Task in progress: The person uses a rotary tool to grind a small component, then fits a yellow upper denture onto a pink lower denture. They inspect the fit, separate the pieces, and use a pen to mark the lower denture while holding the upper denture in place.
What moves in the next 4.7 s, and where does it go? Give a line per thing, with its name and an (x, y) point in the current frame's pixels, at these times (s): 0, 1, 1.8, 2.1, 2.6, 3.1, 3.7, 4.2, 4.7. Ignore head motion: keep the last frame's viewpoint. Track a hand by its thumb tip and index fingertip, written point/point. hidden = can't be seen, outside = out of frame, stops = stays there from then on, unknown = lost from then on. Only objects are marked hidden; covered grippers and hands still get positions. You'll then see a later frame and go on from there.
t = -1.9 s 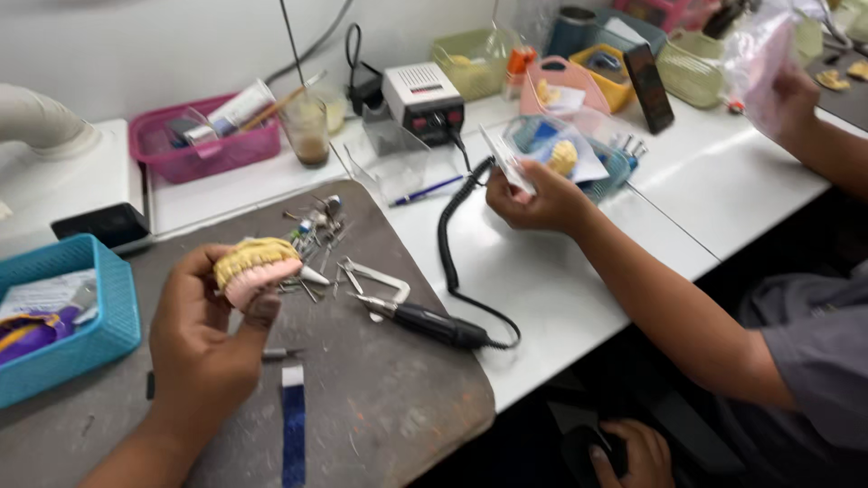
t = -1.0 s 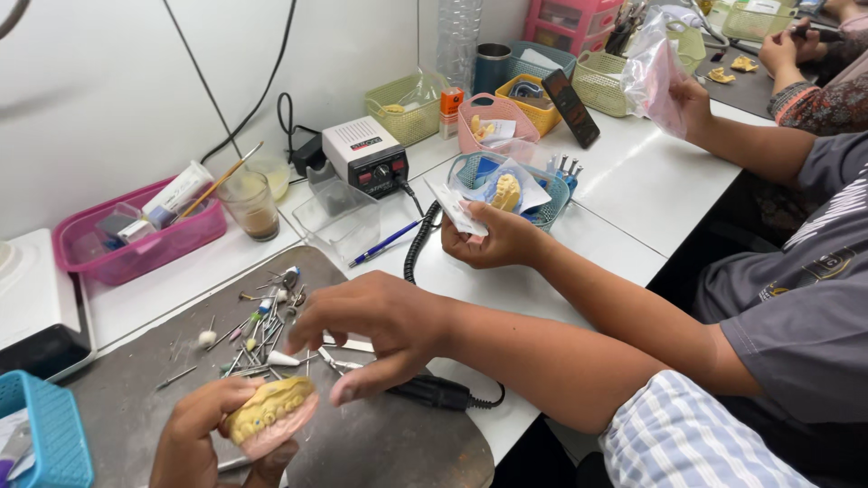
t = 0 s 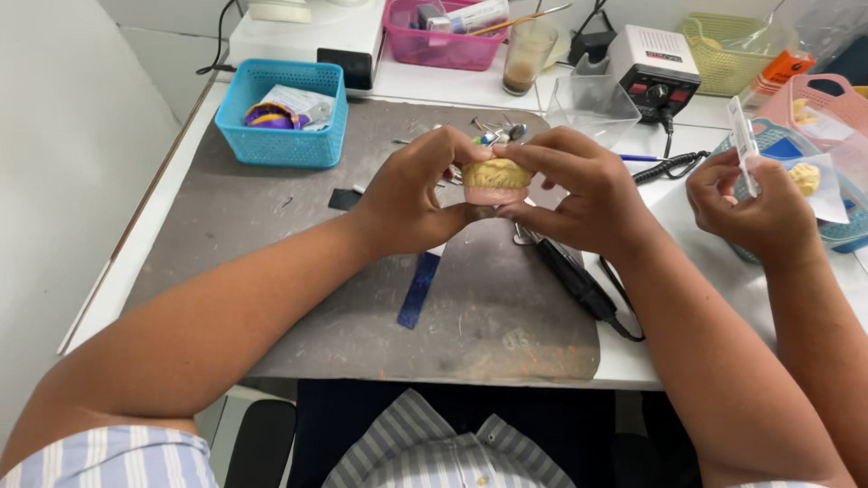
yellow and pink dental model set: (496, 182) (495, 167) (491, 172) (496, 172) (495, 161) (483, 161) (489, 177) (500, 169) (499, 167)
left hand: (494, 214)/(477, 162) (497, 206)/(497, 139) (500, 208)/(485, 151) (501, 211)/(486, 152) (492, 198)/(494, 141) (505, 187)/(480, 141) (516, 214)/(486, 149) (491, 193)/(502, 128) (490, 190)/(494, 124)
right hand: (506, 214)/(502, 152) (497, 210)/(507, 136) (498, 197)/(499, 132) (496, 202)/(503, 133) (499, 192)/(506, 128) (477, 216)/(507, 134) (482, 207)/(522, 160) (487, 216)/(528, 151) (490, 216)/(524, 149)

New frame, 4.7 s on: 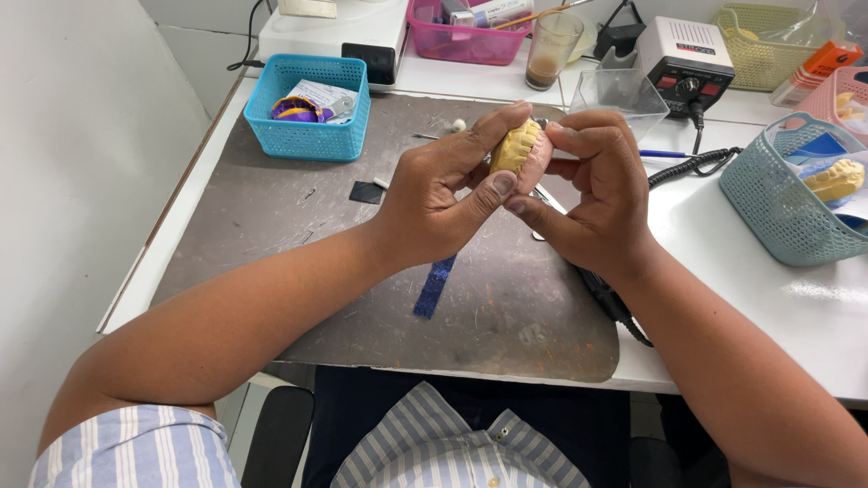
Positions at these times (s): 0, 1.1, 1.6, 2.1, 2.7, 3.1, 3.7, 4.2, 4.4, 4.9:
yellow and pink dental model set: (522, 156) (519, 171) (511, 166) (518, 159) (518, 159) (517, 167) (515, 176) (521, 183) (529, 182) (528, 179)
left hand: (512, 178)/(517, 111) (521, 223)/(514, 113) (512, 208)/(520, 110) (499, 173)/(518, 106) (496, 173)/(513, 112) (510, 218)/(510, 115) (515, 233)/(533, 135) (510, 220)/(538, 145) (505, 214)/(529, 147) (507, 212)/(524, 142)
right hand: (511, 206)/(548, 138) (507, 214)/(535, 158) (510, 202)/(542, 155) (512, 199)/(544, 146) (514, 199)/(546, 147) (512, 205)/(544, 148) (532, 218)/(549, 140) (510, 213)/(556, 150) (518, 206)/(560, 150) (512, 202)/(550, 146)

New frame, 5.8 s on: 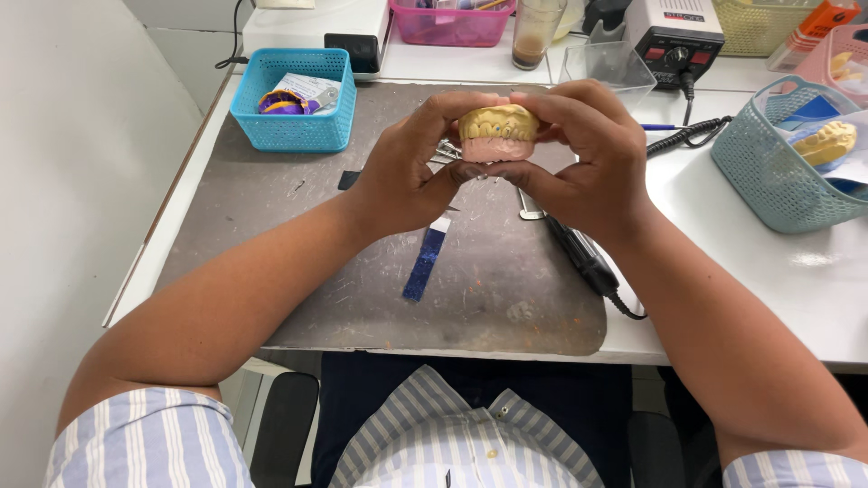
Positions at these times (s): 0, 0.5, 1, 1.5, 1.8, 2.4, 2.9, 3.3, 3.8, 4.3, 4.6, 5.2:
yellow and pink dental model set: (498, 134) (549, 98) (579, 130) (569, 121) (569, 120) (563, 106) (573, 116) (558, 121) (568, 120) (567, 122) (568, 122) (578, 118)
left hand: (488, 164)/(491, 103) (536, 122)/(542, 60) (533, 124)/(533, 76) (532, 127)/(536, 54) (540, 131)/(544, 51) (535, 108)/(523, 39) (520, 109)/(526, 55) (521, 118)/(523, 62) (521, 120)/(522, 66) (517, 120)/(517, 70) (526, 124)/(517, 72) (549, 136)/(519, 67)
right hand: (493, 160)/(528, 85) (537, 113)/(554, 60) (517, 125)/(526, 61) (516, 117)/(535, 48) (518, 111)/(533, 47) (524, 104)/(534, 73) (508, 120)/(548, 65) (514, 122)/(536, 66) (516, 126)/(536, 59) (516, 127)/(535, 61) (517, 127)/(535, 59) (535, 120)/(542, 58)

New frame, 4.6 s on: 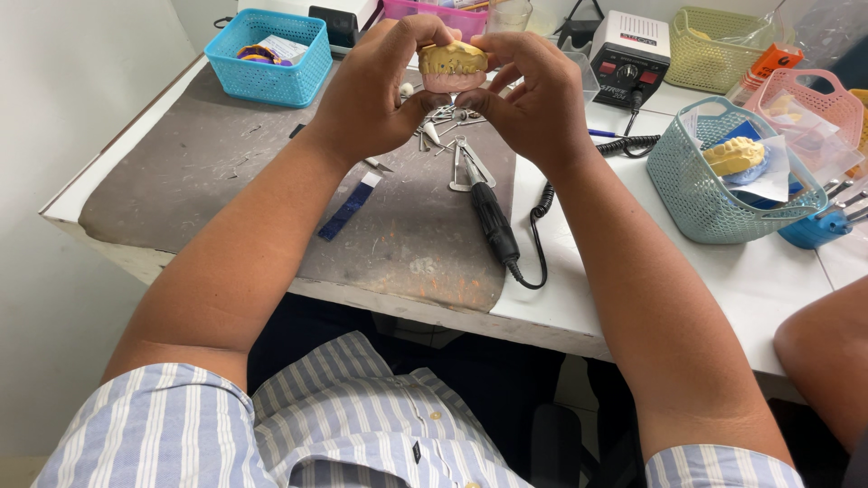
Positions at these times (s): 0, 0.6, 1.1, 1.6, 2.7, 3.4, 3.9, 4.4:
yellow and pink dental model set: (453, 68) (457, 61) (445, 77) (478, 68) hidden hidden hidden outside
black rotary handpiece with coiled cord: (491, 214) (491, 214) (491, 214) (491, 214) (516, 212) (535, 197) (506, 64) (401, 108)
left hand: (460, 98)/(444, 40) (470, 104)/(448, 37) (481, 103)/(464, 59) (497, 108)/(454, 30) (441, 175)/(476, 159) (446, 160)/(455, 142) (440, 123)/(443, 101) (436, 105)/(473, 124)
right hand: (454, 102)/(474, 40) (461, 90)/(478, 38) (441, 85)/(420, 50) (501, 47)/(494, 13) (504, 218)/(542, 213) (523, 224)/(568, 218) (466, 122)/(487, 115) (424, 158)/(443, 141)

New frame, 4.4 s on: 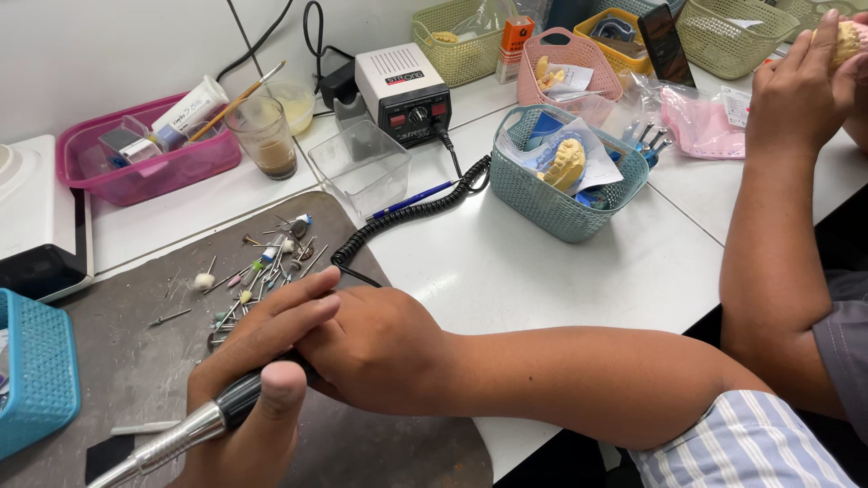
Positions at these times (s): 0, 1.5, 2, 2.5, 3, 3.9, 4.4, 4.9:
yellow and pink dental model set: (849, 43) (849, 43) (849, 43) (849, 43) (849, 43) (536, 125) (530, 117) (561, 77)
black rotary handpiece with coiled cord: (237, 400) (251, 384) (241, 349) (237, 344) (248, 444) (312, 316) (318, 323) (298, 324)
left hand: (281, 362)/(326, 303) (299, 363)/(342, 365) (272, 329)/(312, 284) (276, 316)/(314, 264) (312, 412)/(356, 394) (348, 298)/(272, 209) (351, 309)/(306, 236) (353, 303)/(316, 228)
right hand: (294, 368)/(304, 341) (311, 390)/(308, 372) (308, 369)/(310, 328) (312, 343)/(319, 309) (497, 192)/(494, 173) (558, 109)/(496, 83) (568, 64)/(517, 64) (580, 67)/(558, 17)

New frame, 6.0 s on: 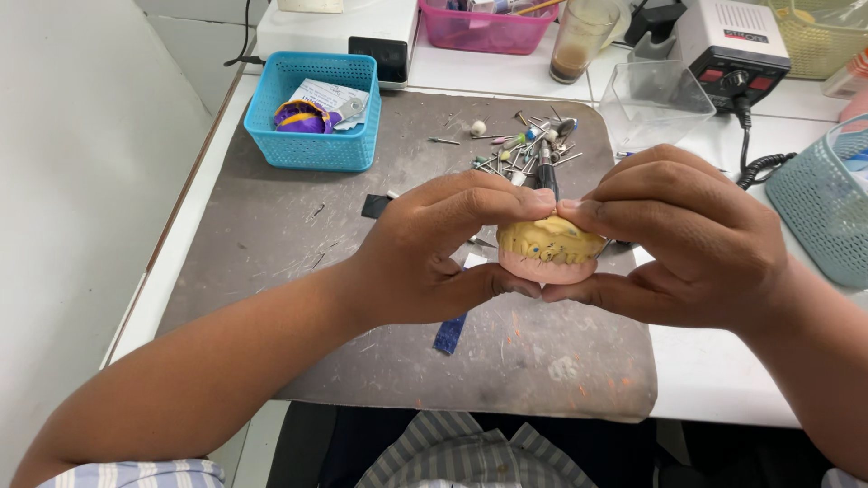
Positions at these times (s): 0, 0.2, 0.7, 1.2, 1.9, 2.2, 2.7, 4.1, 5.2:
yellow and pink dental model set: (548, 249) (544, 224) (540, 195) hidden hidden hidden hidden hidden hidden
left hand: (534, 293)/(538, 213) (533, 278)/(530, 203) (511, 266)/(511, 193) (646, 11)/outside outside outside (677, 14)/outside (705, 54)/outside (565, 89)/outside
right hand: (548, 290)/(571, 212) (547, 289)/(567, 200) (516, 266)/(522, 176) (660, 44)/outside (649, 1)/outside (628, 4)/outside (666, 12)/outside (759, 30)/outside (743, 224)/(741, 176)

